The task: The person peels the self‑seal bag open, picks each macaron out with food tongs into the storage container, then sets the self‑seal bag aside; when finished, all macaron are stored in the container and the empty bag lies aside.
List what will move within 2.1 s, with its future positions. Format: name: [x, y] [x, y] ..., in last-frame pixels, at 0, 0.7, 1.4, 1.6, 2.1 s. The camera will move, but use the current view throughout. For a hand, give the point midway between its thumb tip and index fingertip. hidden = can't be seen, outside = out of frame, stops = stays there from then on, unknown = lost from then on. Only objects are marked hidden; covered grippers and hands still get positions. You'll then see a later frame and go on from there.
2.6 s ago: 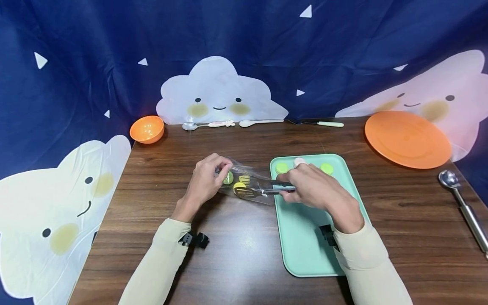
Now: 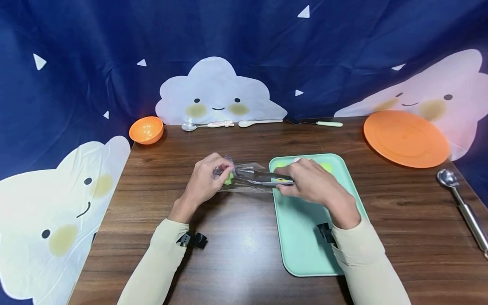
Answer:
metal food tongs: [264, 177] [251, 176] [265, 179] [272, 179] [304, 177]
green macaron: [228, 179] [228, 179] [238, 178] [246, 178] [274, 175]
right hand: [285, 184] [267, 183] [283, 188] [292, 188] [321, 184]

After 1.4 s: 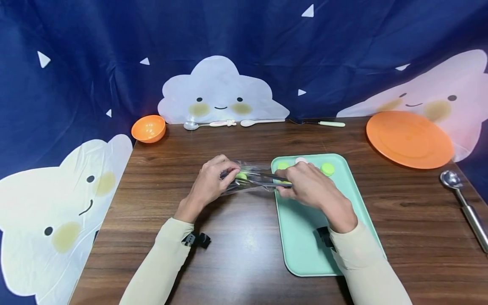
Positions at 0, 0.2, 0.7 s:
metal food tongs: [267, 179] [274, 179] [306, 177]
green macaron: [241, 177] [248, 178] [277, 175]
right hand: [286, 188] [294, 188] [324, 184]

